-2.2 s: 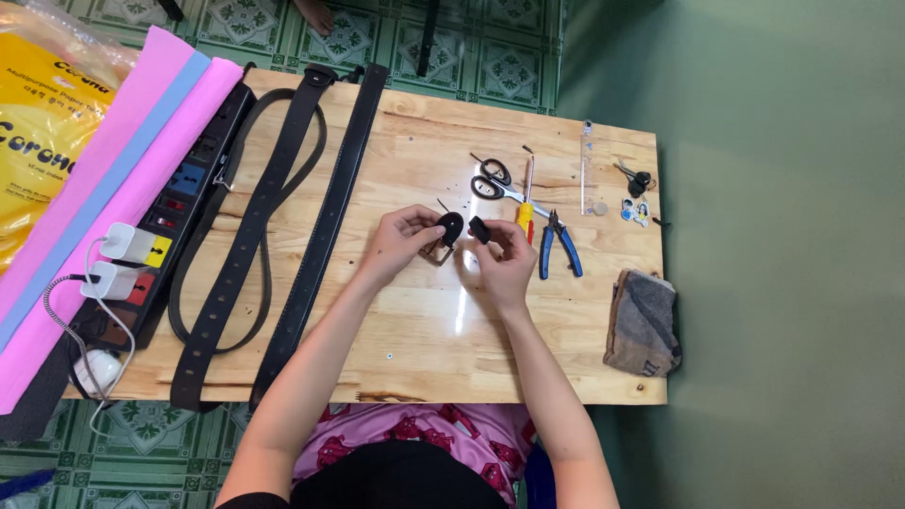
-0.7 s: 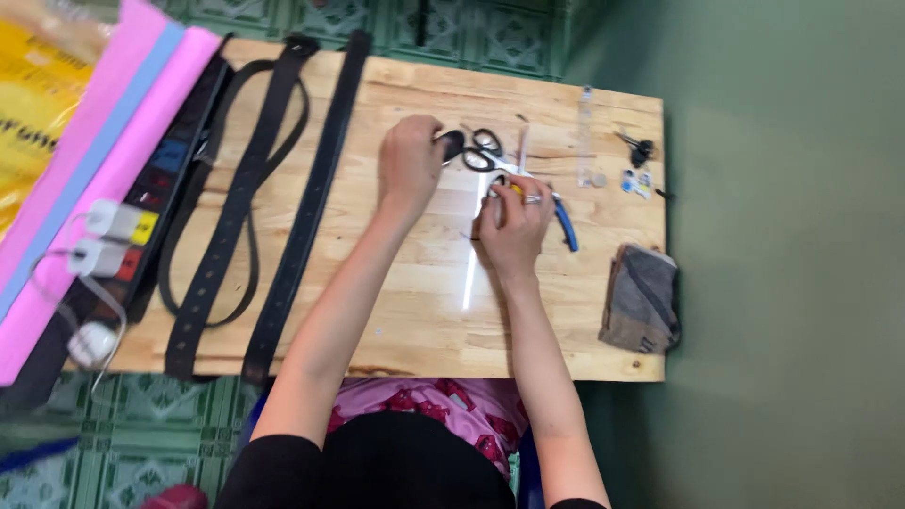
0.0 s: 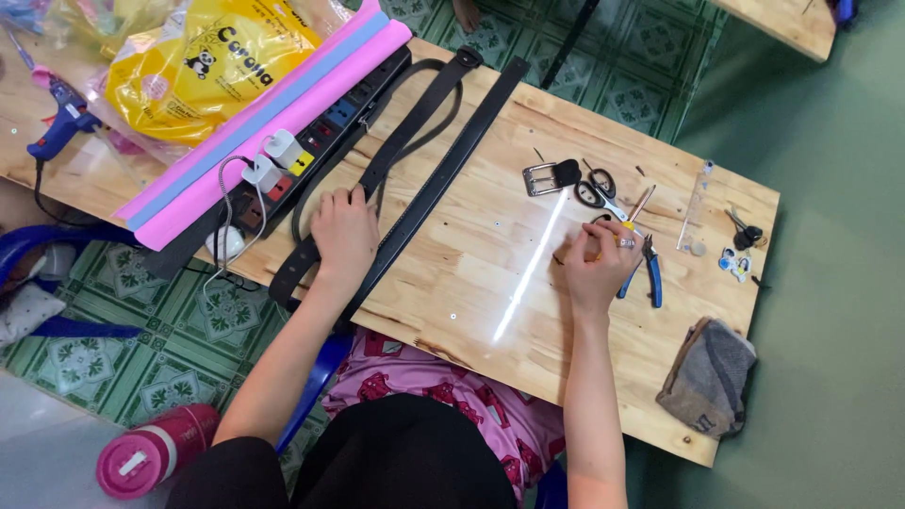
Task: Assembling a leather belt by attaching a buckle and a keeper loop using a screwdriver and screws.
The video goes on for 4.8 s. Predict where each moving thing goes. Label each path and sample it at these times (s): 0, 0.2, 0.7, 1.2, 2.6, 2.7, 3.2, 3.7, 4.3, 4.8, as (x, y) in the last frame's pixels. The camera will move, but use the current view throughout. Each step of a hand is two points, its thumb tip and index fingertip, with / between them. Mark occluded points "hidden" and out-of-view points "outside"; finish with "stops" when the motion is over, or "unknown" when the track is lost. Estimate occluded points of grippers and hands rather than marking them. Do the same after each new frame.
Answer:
wide black belt with holes and buckle: (376, 173) (374, 178) (396, 187) stops
left hand: (374, 211)/(359, 196) (367, 210)/(349, 197) (417, 240)/(414, 239) (270, 287)/(269, 307) (304, 302)/(270, 282) (303, 306)/(266, 283) (295, 317)/(265, 288) (294, 321)/(274, 287) (296, 331)/(254, 288) (372, 357)/(368, 356)
right hand: (585, 231)/(586, 231) (586, 235)/(587, 235) (581, 233)/(583, 235) (571, 231)/(573, 230) (569, 236)/(569, 237) (568, 237)/(570, 237) (569, 239)/(564, 235) (568, 241)/(564, 237) (568, 238)/(563, 234) (575, 234)/(577, 230)

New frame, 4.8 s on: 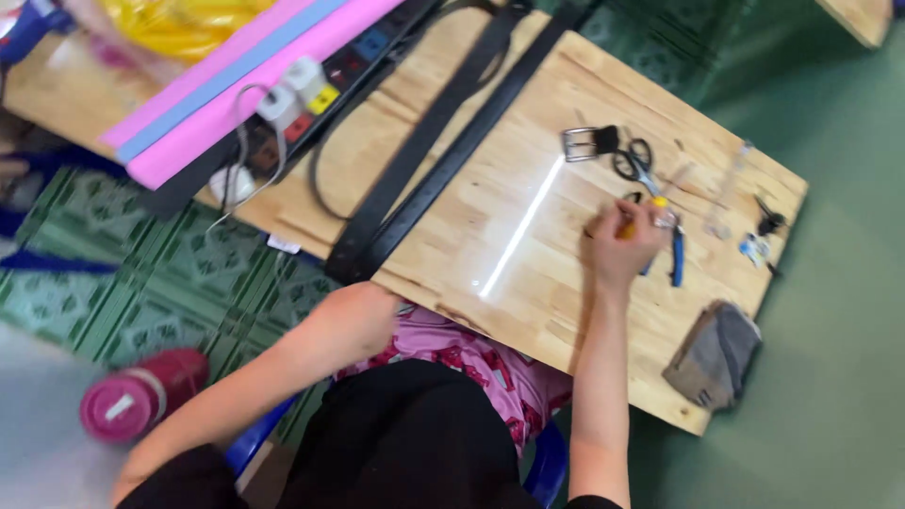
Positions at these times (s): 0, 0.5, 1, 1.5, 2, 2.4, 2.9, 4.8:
wide black belt with holes and buckle: (423, 140) (420, 151) (431, 173) (440, 171) (441, 168) (430, 185) (442, 148) (442, 148)
thin black belt with silver clasp: (382, 73) (382, 73) (382, 73) (382, 73) (382, 73) (382, 73) (394, 65) (509, 141)
left hand: (394, 318)/(387, 316) (479, 129)/(476, 65) (500, 136)/(514, 115) (489, 137)/(496, 104) (478, 135)/(484, 111) (474, 118)/(478, 116) (444, 137)/(448, 120) outside
right hand: (616, 206)/(619, 202) (625, 210)/(623, 209) (623, 211)/(623, 210) (614, 219)/(611, 210) (608, 212)/(604, 205) (616, 212)/(613, 207) (620, 210)/(619, 209) (584, 246)/(598, 227)

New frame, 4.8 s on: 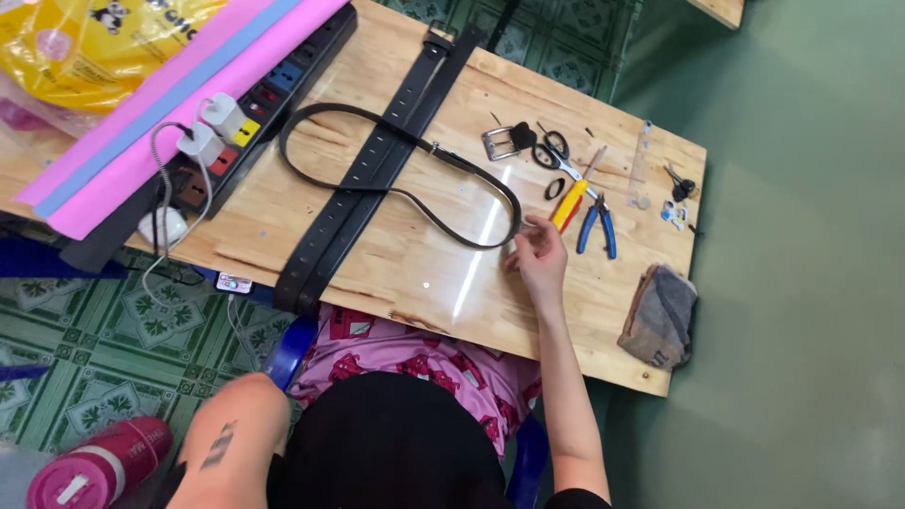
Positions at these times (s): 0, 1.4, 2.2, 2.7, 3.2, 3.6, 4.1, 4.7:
thin black belt with silver clasp: (433, 150) (458, 184) (487, 227) (488, 256) (471, 302) (466, 283) (477, 247) (483, 247)
left hand: (529, 477)/(639, 461) (438, 281)/(434, 245) (463, 218)/(454, 187) (460, 240)/(453, 213) (455, 300)/(439, 264) (430, 340)/(435, 313) (247, 285)/(244, 264) (268, 273)/(232, 253)
right hand: (519, 236)/(529, 216) (468, 183)/(470, 170) (485, 251)/(514, 226) (505, 274)/(523, 256) (493, 299)/(518, 291) (480, 282)/(491, 272) (490, 257)/(499, 244) (494, 258)/(503, 243)

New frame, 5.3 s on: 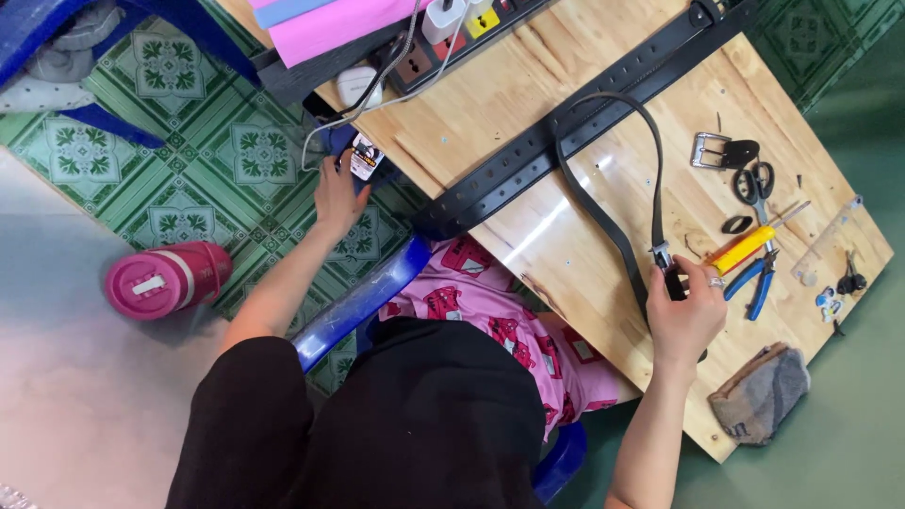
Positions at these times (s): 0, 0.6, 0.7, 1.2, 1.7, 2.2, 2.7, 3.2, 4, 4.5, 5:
thin black belt with silver clasp: (662, 254) (663, 253) (663, 253) (690, 238) (723, 224) (739, 227) (738, 222) (744, 224) (727, 230) stops
left hand: (366, 190)/(347, 153) (368, 185)/(353, 152) (367, 182)/(349, 149) (364, 202)/(346, 149) (521, 251)/(523, 249) (752, 218)/(738, 222) (723, 193)/(719, 202) (741, 179)/(736, 187) (731, 181)/(716, 197) (728, 189)/(739, 184) (739, 217)/(727, 204)
right hand: (657, 268)/(677, 259) (656, 266)/(677, 257) (657, 263)/(677, 254) (682, 251)/(703, 243) (711, 230)/(732, 225) (722, 235)/(753, 232) (726, 236)/(758, 228) (726, 237)/(758, 235) (705, 243)/(734, 238) (705, 242)/(736, 237) (709, 238)/(740, 233)

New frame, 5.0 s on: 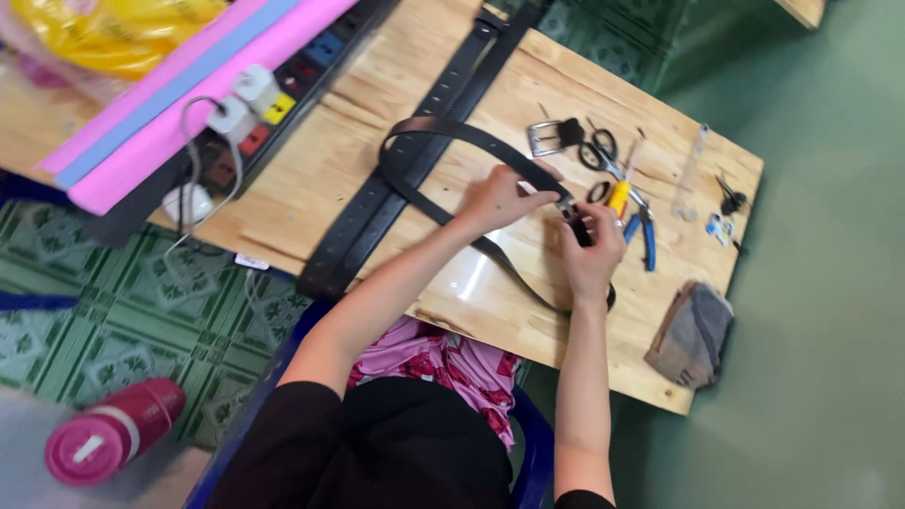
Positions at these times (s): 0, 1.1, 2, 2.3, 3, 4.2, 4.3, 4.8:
thin black belt with silver clasp: (567, 206) (557, 204) (554, 196) (553, 199) (554, 182) (545, 186) (545, 183) (552, 174)
left hand: (560, 193)/(554, 183) (551, 192)/(565, 184) (550, 183)/(557, 179) (554, 180)/(556, 185) (541, 168)/(552, 158) (544, 175)/(555, 160) (543, 172)/(553, 162) (548, 161)/(544, 157)
right hand: (557, 217)/(579, 203) (559, 218)/(571, 207) (553, 211)/(569, 206) (549, 211)/(565, 204) (550, 193)/(564, 184) (547, 197)/(555, 187) (549, 196)/(556, 186) (554, 190)/(562, 182)

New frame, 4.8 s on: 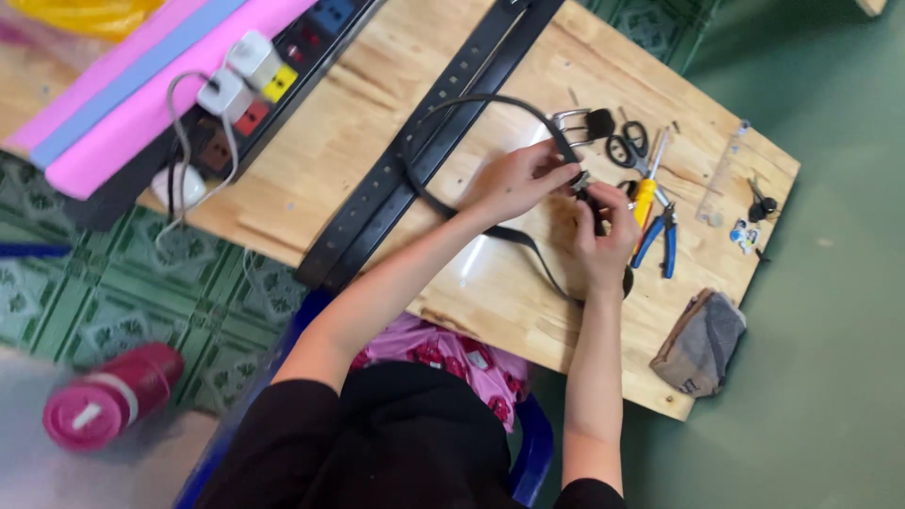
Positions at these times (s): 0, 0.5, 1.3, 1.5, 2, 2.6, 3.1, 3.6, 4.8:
thin black belt with silver clasp: (580, 181) (577, 180) (577, 179) (576, 180) (572, 179) (563, 187) (560, 192) (555, 191) (546, 193)
left hand: (578, 167)/(573, 161) (578, 174)/(574, 169) (579, 160)/(576, 171) (575, 169)/(572, 182) (571, 165)/(564, 179) (556, 165)/(543, 185) (549, 172)/(539, 193) (543, 168)/(531, 195) (526, 213)/(538, 189)
right hand: (580, 197)/(589, 189) (575, 192)/(586, 184) (574, 193)/(585, 187) (574, 194)/(587, 186) (576, 198)/(581, 184) (571, 204)/(574, 189) (570, 208)/(576, 195) (562, 204)/(569, 189) (547, 209)/(556, 195)

